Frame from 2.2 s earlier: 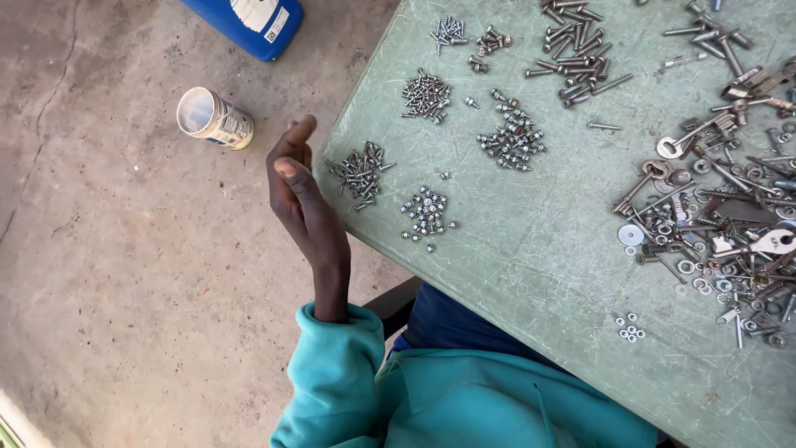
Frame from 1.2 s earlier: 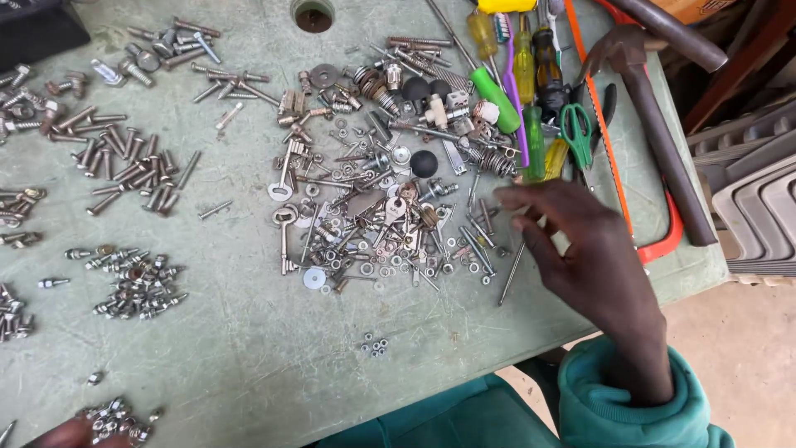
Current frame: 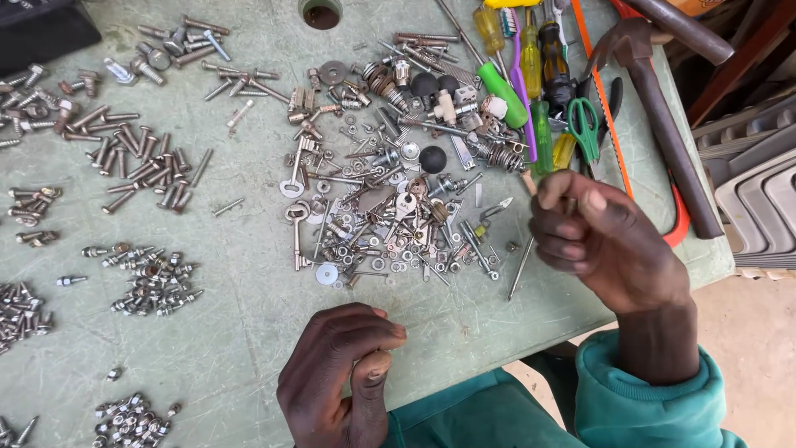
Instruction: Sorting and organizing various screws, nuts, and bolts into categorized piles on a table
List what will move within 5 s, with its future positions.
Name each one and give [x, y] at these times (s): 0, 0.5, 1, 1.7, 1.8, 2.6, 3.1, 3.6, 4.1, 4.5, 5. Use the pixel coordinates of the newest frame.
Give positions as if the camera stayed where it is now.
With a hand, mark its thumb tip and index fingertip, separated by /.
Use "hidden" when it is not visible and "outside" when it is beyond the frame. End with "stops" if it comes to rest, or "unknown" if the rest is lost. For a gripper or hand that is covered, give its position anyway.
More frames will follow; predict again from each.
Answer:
bunch of long screws: [475, 246] [467, 247] [463, 312] [369, 296] [352, 305] [349, 284] [348, 272] [249, 272] [235, 291] [231, 294] [255, 290]
left hand: [373, 354]/[398, 342] [358, 356]/[390, 342] [465, 341]/[443, 275] [329, 281]/[397, 265] [321, 280]/[393, 267] [294, 276]/[308, 319] [312, 235]/[358, 222] [226, 226]/[262, 261] [208, 238]/[248, 284] [205, 241]/[245, 287] [225, 237]/[277, 258]
right hand: [587, 195]/[547, 206] [485, 273]/[493, 261] [483, 317]/[476, 303] [435, 249]/[392, 219] [442, 241]/[408, 203] [490, 234]/[490, 222] [469, 240]/[463, 225] [454, 219]/[438, 204] [425, 210]/[405, 206] [406, 173]/[400, 165] [430, 168]/[433, 151]

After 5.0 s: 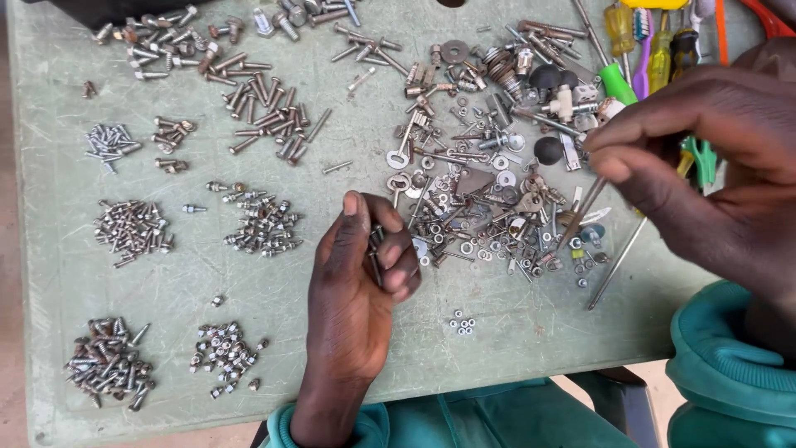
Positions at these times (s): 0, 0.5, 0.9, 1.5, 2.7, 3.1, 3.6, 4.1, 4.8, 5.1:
bunch of long screws: [376, 255] [398, 262] [393, 259] [380, 247] [310, 244] [335, 263] [372, 251] [321, 258] [377, 284] [373, 292]
left hand: [352, 200]/[392, 228] [376, 205]/[425, 234] [358, 209]/[429, 219] [332, 207]/[404, 207] [295, 213]/[327, 271] [310, 210]/[339, 227] [316, 207]/[372, 203] [306, 220]/[322, 226] [431, 245]/[434, 238] [435, 248]/[440, 239]
right hand: [583, 165]/[584, 148] [523, 222]/[508, 197] [543, 207]/[544, 186] [522, 221]/[535, 219] [509, 169]/[484, 159] [458, 171]/[456, 153] [430, 212]/[437, 186] [429, 221]/[412, 199] [451, 246]/[440, 231] [449, 266]/[429, 232]

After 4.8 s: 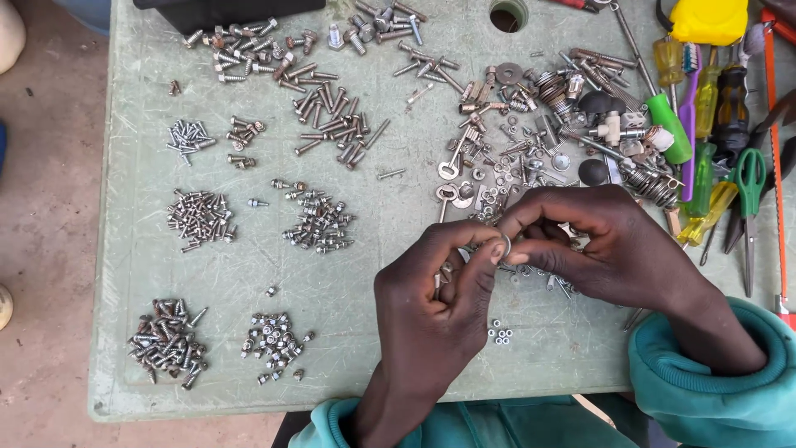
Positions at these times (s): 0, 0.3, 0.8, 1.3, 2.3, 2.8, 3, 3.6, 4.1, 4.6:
bunch of long screws: [442, 280] [436, 287] [399, 289] [386, 286] [363, 281] [372, 278] [376, 277] [385, 275] [343, 267] [346, 263]
long thin silver bolt: [488, 246] [504, 250] [486, 247] [530, 221] [603, 177] [605, 180] [612, 175] [669, 144] [592, 201] [614, 175]
wide gray metal washer: [504, 245] [522, 243] [503, 245] [546, 236] [617, 220] [614, 229] [601, 219] [638, 183] hidden hidden
left hand: [497, 247]/[499, 241] [502, 250]/[505, 243] [466, 242]/[460, 245] [419, 212]/[461, 215] [346, 222]/[370, 255] [370, 244]/[387, 264] [400, 250]/[410, 256] [424, 252]/[425, 249] [449, 269]/[462, 259] [445, 264]/[466, 230]
right hand: [510, 251]/[498, 237] [512, 269]/[492, 236] [521, 257]/[499, 198] [546, 255]/[539, 257] [615, 194]/[582, 202] [613, 194]/[577, 196] [613, 193]/[589, 194] [659, 159]/[643, 143] [608, 217]/[599, 193] [619, 194]/[612, 177]

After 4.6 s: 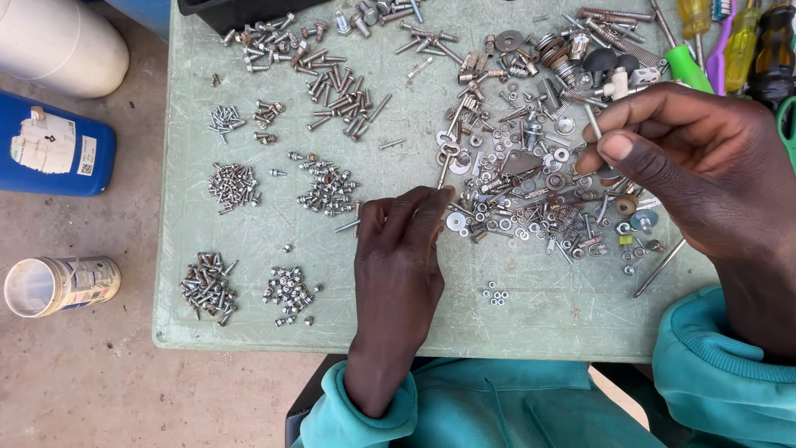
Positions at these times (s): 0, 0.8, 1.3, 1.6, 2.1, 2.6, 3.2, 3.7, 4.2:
long thin silver bolt: [596, 128] [499, 207] [489, 215] [447, 236] [406, 222] [439, 235] [449, 233] [445, 232] [439, 229]
wide gray metal washer: hidden [501, 250] [481, 256] [458, 223] [452, 223] [466, 199] [456, 233] [444, 228] hidden
left hand: [434, 223]/[450, 189] [493, 253]/[487, 230] [449, 247]/[460, 230] [449, 242]/[446, 239] [401, 225]/[403, 225] [426, 237]/[432, 233] [436, 228]/[443, 232] [436, 231]/[442, 230] [435, 225]/[436, 208]
right hand: [600, 147]/[596, 131] [496, 212]/[508, 221] [487, 204]/[496, 223] [456, 238]/[459, 232] [454, 235]/[454, 217] [474, 196]/[468, 192] [463, 224]/[452, 222] [455, 224]/[439, 210] [446, 235]/[435, 214]

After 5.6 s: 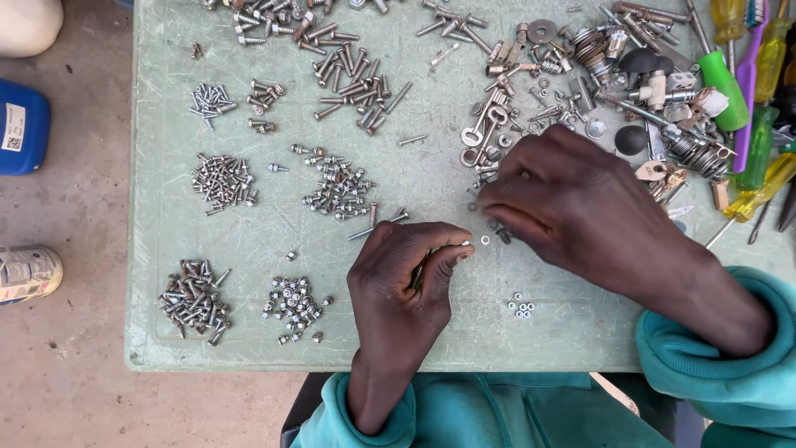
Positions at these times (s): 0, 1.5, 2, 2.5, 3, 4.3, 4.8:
left hand: [459, 239]/[467, 242] [465, 237]/[472, 247] [457, 234]/[463, 211] [471, 241]/[479, 236] [473, 241]/[479, 235] [465, 243]/[473, 246] [473, 238]/[479, 222]
right hand: [485, 210]/[485, 193] [483, 238]/[489, 245] [505, 237]/[491, 218] [501, 233]/[504, 227] [493, 232]/[487, 229] [483, 247]/[467, 238] [497, 210]/[493, 200]

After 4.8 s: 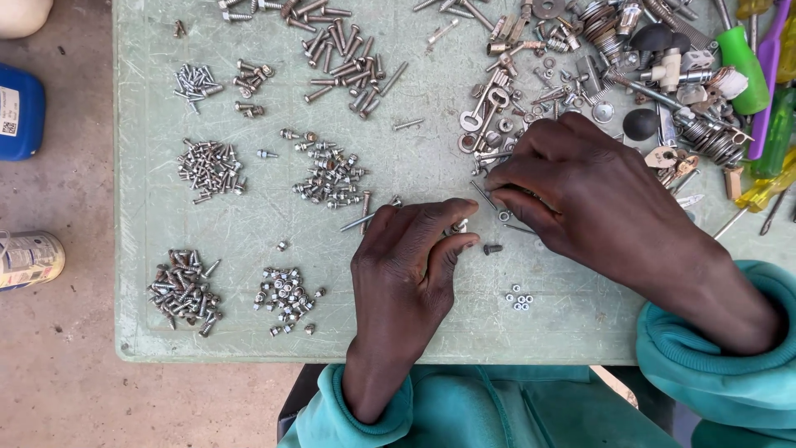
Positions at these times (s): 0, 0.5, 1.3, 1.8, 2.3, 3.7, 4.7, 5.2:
left hand: [468, 229]/[475, 212] [462, 228]/[475, 223] [457, 228]/[472, 230] [453, 232]/[468, 235] [471, 230]/[473, 212] [447, 234]/[469, 230] [460, 231]/[477, 205] [450, 228]/[473, 215]
right hand: [495, 199]/[491, 189] [490, 204]/[500, 199] [493, 211]/[512, 204] [477, 224]/[487, 233] [524, 189]/[510, 180] [486, 230]/[484, 233] [511, 205]/[526, 205] [511, 215]/[530, 213]

